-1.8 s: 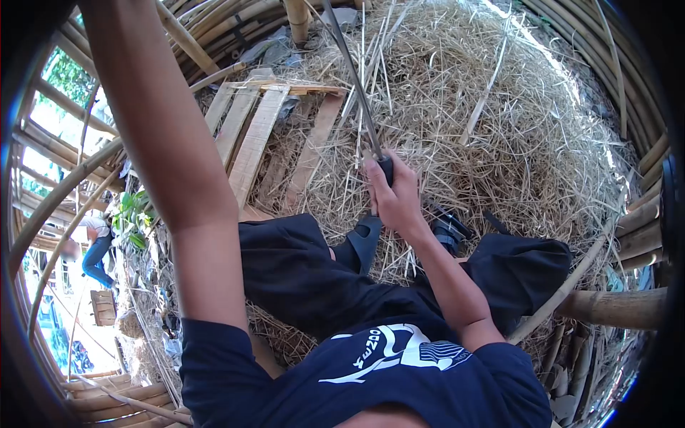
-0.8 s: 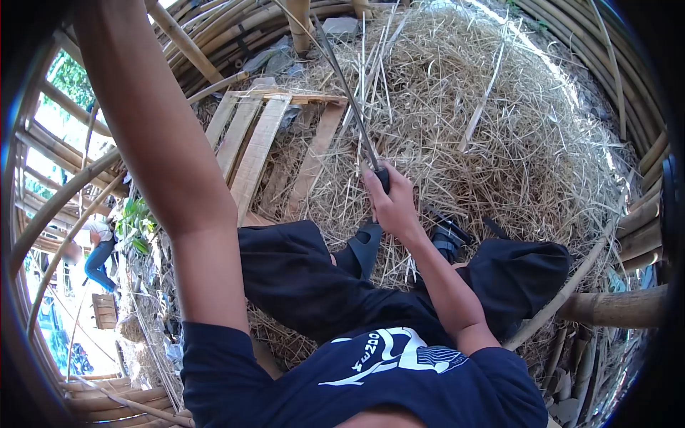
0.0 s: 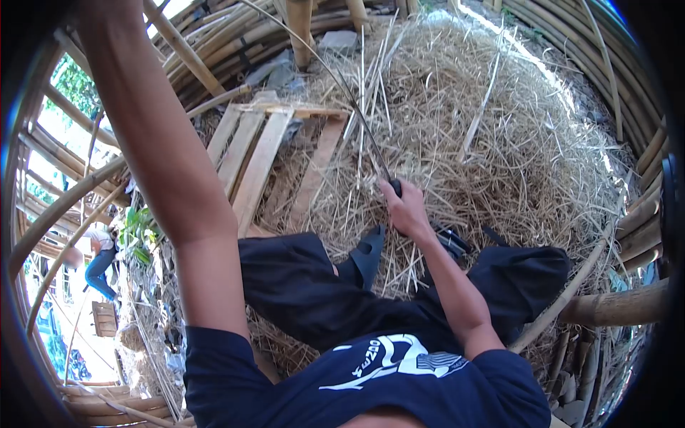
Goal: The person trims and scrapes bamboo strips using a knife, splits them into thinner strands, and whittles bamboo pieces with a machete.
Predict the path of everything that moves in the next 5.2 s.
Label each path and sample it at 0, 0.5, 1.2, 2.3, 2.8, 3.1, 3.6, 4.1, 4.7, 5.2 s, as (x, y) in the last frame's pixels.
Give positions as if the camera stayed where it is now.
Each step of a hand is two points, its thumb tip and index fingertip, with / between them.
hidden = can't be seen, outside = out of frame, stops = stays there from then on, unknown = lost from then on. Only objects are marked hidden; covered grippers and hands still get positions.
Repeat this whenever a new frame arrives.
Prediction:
machete with black handle: (374, 144) (370, 136) (391, 161) hidden hidden hidden (544, 101) (533, 136) (578, 161) (474, 156)
long thin bamboo strip: (276, 21) (310, 38) (325, 37) hidden hidden hidden (482, 105) (452, 138) (426, 149) (312, 94)
right hand: (384, 175)/(393, 188) (378, 177)/(384, 191) (392, 191)/(395, 211) unknown

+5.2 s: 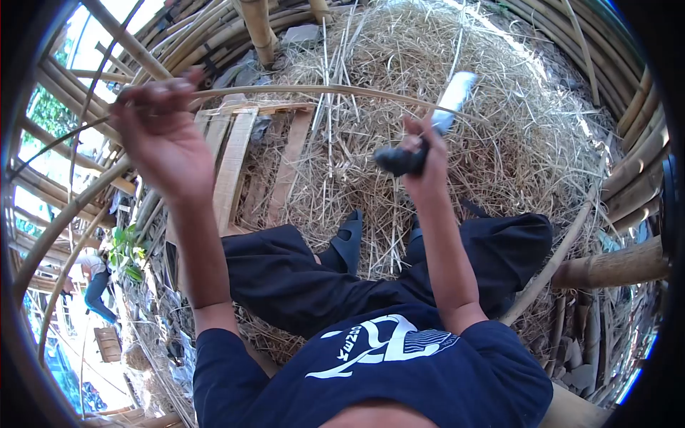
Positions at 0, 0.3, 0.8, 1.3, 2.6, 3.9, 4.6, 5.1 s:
machete with black handle: (433, 128) (359, 200) (371, 226) (378, 213) (367, 191) (353, 190) (358, 190) (342, 179)
long thin bamboo strip: (252, 90) (170, 119) (195, 113) (208, 122) (254, 117) (263, 134) stops
right hand: (427, 117)/(418, 124) (358, 228)/(371, 234) (382, 260)/(394, 260) (391, 252)/(405, 253) (376, 231)/(388, 234) (358, 205)/(369, 220) (364, 204)/(373, 222) (359, 200)/(362, 214)

